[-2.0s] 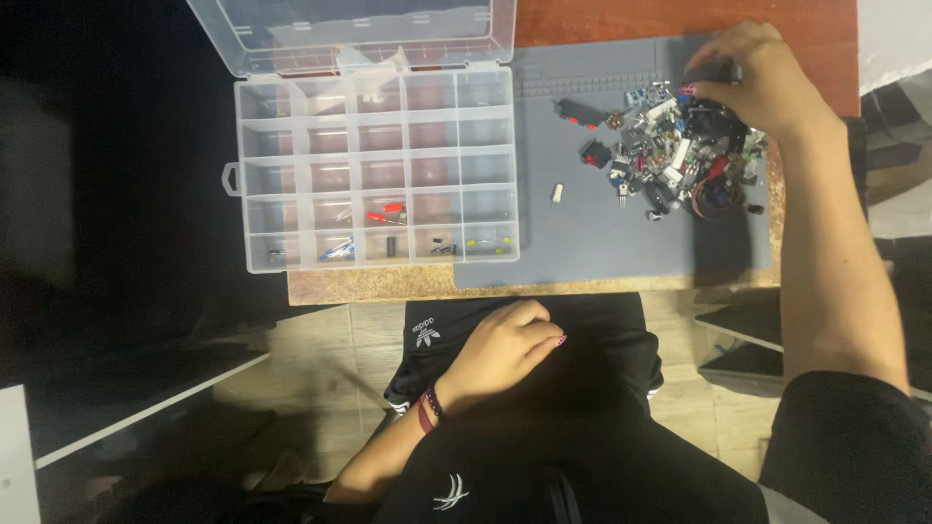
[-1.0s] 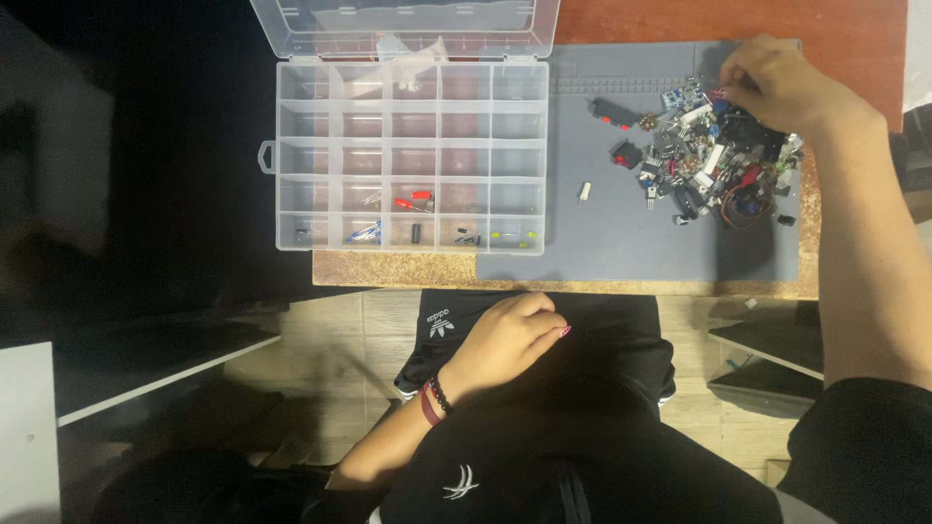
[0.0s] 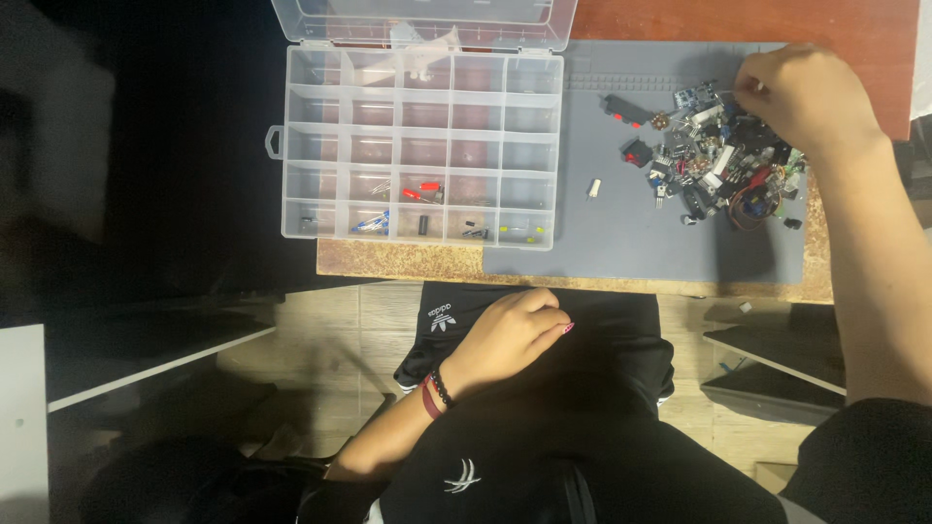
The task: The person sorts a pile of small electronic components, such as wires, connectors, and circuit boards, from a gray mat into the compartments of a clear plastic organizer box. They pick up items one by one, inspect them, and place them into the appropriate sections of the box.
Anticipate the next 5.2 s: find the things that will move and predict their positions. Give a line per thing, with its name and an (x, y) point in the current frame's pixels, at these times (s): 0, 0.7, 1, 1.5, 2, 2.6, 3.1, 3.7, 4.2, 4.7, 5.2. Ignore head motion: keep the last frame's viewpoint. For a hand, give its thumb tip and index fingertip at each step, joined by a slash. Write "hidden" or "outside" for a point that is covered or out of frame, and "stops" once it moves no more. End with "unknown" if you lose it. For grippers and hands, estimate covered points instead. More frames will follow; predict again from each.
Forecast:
red LED with wire legs: hidden hidden (587, 227) (632, 228) (611, 196) (633, 217) (612, 218) (629, 216) (632, 225) (622, 226) (611, 221)
left hand: (563, 326)/(562, 328) (559, 285)/(559, 282) (569, 240)/(580, 221) (609, 234)/(616, 248) (591, 208)/(614, 217) (612, 223)/(627, 210) (609, 240)/(626, 193) (609, 223)/(611, 240) (612, 231)/(609, 244) (614, 241)/(612, 210) (611, 232)/(618, 220)
right hand: (744, 93)/(748, 91) (725, 142)/(714, 141) (617, 219)/(609, 221) (641, 228)/(663, 212) (665, 217)/(698, 209) (615, 225)/(620, 232) (614, 217)/(604, 224) (628, 221)/(617, 240) (633, 222)/(623, 241) (644, 221)/(627, 234) (631, 228)/(619, 239)

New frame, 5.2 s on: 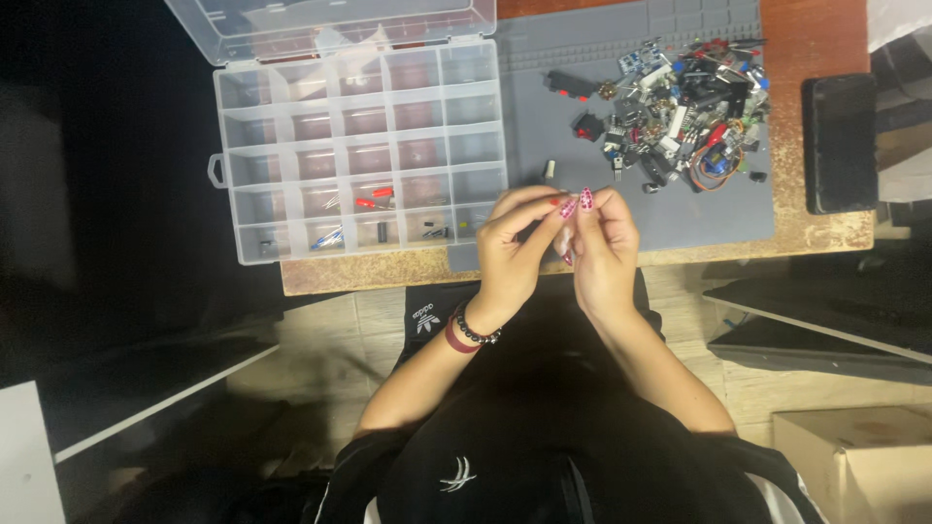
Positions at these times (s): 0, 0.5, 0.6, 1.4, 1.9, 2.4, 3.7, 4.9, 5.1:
red LED with wire legs: (558, 201) (426, 187) (430, 186) hidden hidden hidden (444, 200) stops
red LED with wire legs: hidden hidden hidden hidden (688, 49) (686, 56) (610, 138) (620, 142) (616, 149)
left hand: (562, 211)/(567, 197) (421, 190)/(420, 185) (423, 199)/(422, 193) (454, 236)/(447, 206) (461, 251)/(455, 222) (505, 231)/(505, 206) (594, 146)/(609, 169) (601, 154)/(611, 148) (606, 160)/(617, 163)
right hand: (588, 202)/(578, 216) (620, 188)/(615, 205) (619, 188)/(613, 208) (705, 46)/(727, 32) (690, 55)/(700, 58) (689, 53)/(699, 39) (628, 142)/(625, 137) (644, 136)/(635, 133) (636, 137)/(630, 134)

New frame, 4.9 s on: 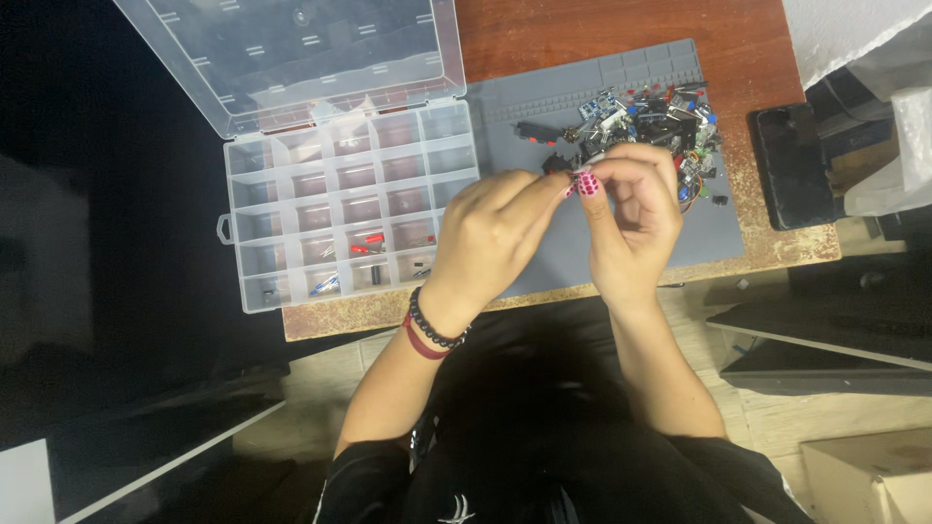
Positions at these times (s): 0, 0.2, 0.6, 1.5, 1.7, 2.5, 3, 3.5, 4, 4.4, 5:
red LED with wire legs: (574, 178) (572, 183) (556, 201) (514, 187) (525, 186) (536, 183) (545, 192) (548, 190) (539, 181) (452, 186) (412, 237)
left hand: (558, 189)/(566, 183) (564, 194)/(574, 195) (549, 207)/(556, 207) (505, 191)/(513, 189) (521, 194)/(528, 200) (515, 186)/(523, 193) (523, 193)/(542, 205) (528, 186)/(545, 201) (524, 182)/(539, 192) (440, 188)/(447, 180) (405, 237)/(407, 235)
right hand: (595, 170)/(587, 169) (588, 172)/(583, 170) (614, 141)/(605, 145) (531, 185)/(548, 146) (537, 192)/(547, 140) (574, 167)/(551, 172) (567, 175)/(547, 207) (577, 172)/(544, 200) (587, 172)/(540, 184) (597, 165)/(583, 172) (634, 149)/(621, 168)

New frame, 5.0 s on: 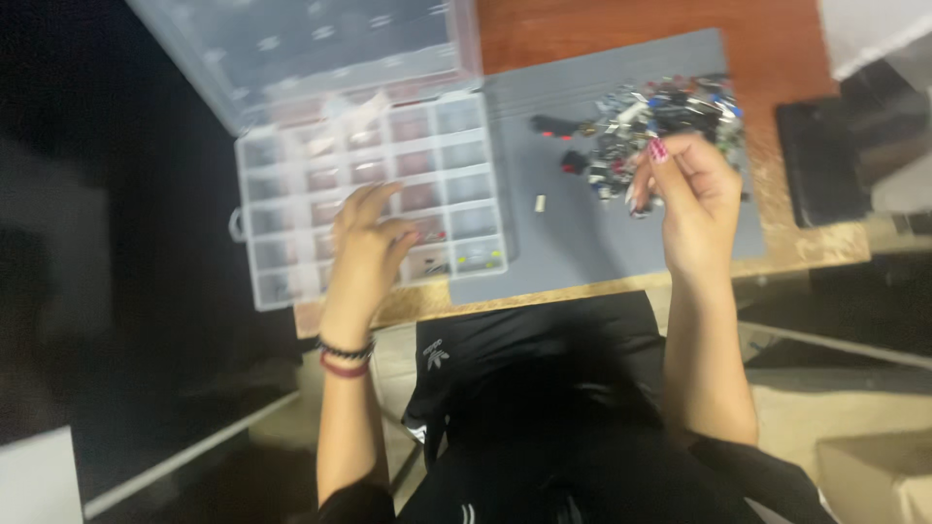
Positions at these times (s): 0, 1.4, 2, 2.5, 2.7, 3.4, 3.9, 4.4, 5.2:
red LED with wire legs: hidden hidden (646, 83) (593, 120) (526, 185) (518, 191) (526, 198) (546, 190) (542, 211)
left hand: (418, 236)/(420, 233) (445, 242)/(446, 239) (448, 244)/(449, 241) (496, 212)/(504, 203) (513, 192)/(522, 181) (504, 190)/(513, 203) (509, 191)/(514, 208) (543, 199)/(528, 207) (537, 220)/(527, 229)
right hand: (655, 147)/(642, 167) (655, 73)/(658, 84) (651, 82)/(666, 98) (600, 116)/(618, 103) (545, 182)/(546, 157) (561, 185)/(539, 192) (545, 205)/(534, 196) (549, 198)/(547, 196) (547, 217)/(551, 219)

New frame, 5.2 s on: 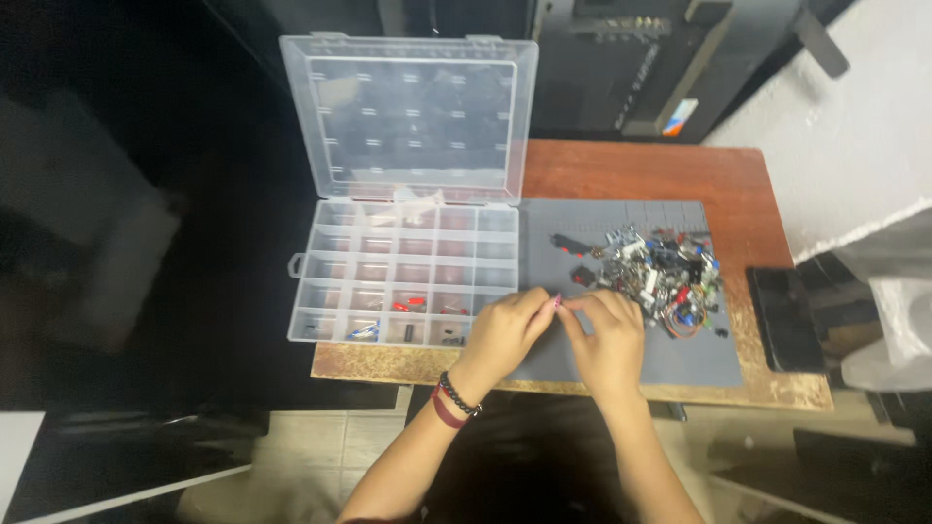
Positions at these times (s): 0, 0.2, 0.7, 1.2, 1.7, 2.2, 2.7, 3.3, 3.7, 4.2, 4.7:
red LED with wire legs: (559, 301) (556, 302) (553, 296) (558, 298) (539, 266) (560, 256) (577, 267) (571, 267) (572, 267) (582, 270) (584, 270)
left hand: (554, 307)/(544, 315) (554, 309)/(544, 320) (548, 300)/(536, 318) (552, 304)/(542, 324) (526, 270)/(524, 287) (551, 261)/(548, 269) (568, 270)/(565, 293) (563, 266)/(566, 294) (563, 269)/(566, 293) (568, 272)/(567, 293) (575, 273)/(568, 299)
right hand: (562, 307)/(566, 310) (561, 310)/(566, 314) (559, 307)/(555, 304) (571, 308)/(559, 304) (595, 284)/(591, 279) (568, 270)/(563, 253) (579, 273)/(581, 265) (575, 277)/(579, 258) (573, 279)/(575, 267) (594, 276)/(582, 271) (595, 276)/(582, 289)

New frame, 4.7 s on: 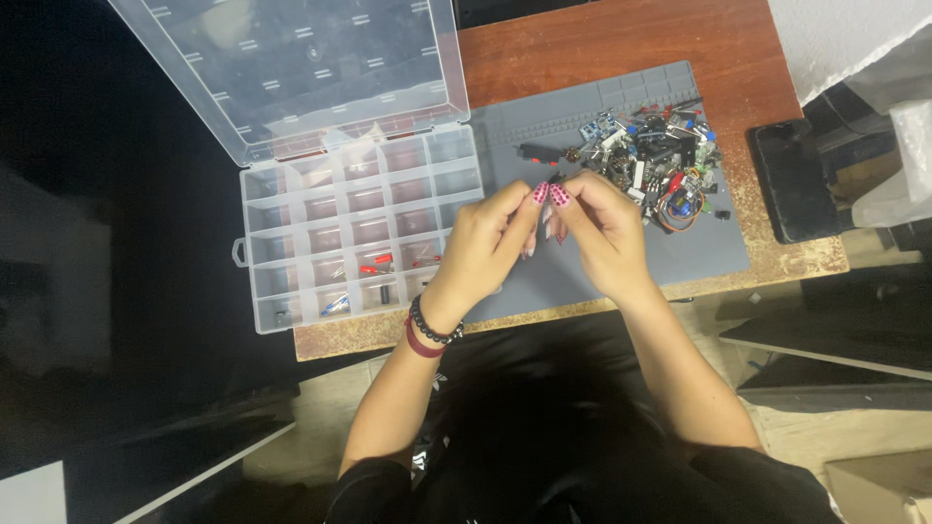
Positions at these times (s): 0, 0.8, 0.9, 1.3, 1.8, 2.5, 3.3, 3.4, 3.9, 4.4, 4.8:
red LED with wire legs: (549, 189) (481, 194) (445, 206) (422, 251) (418, 256) stops
left hand: (537, 198)/(535, 230) (465, 200)/(476, 208) (437, 207)/(441, 200) (415, 256)/(417, 245) (413, 259)/(410, 245) (502, 300)/(505, 293) (497, 289)/(504, 286) (494, 288)/(501, 285) (490, 296)/(497, 290) (506, 300)/(510, 298) (522, 282)/(529, 278)
right hand: (563, 193)/(551, 211) (658, 175)/(641, 193) (665, 174)/(651, 194) (642, 187)/(638, 210) (671, 181)/(668, 193) (658, 109)/(667, 94) (652, 126)/(651, 116) (644, 123)/(646, 114) (636, 121)/(633, 117) (635, 119)/(627, 112) (642, 116)/(642, 109)

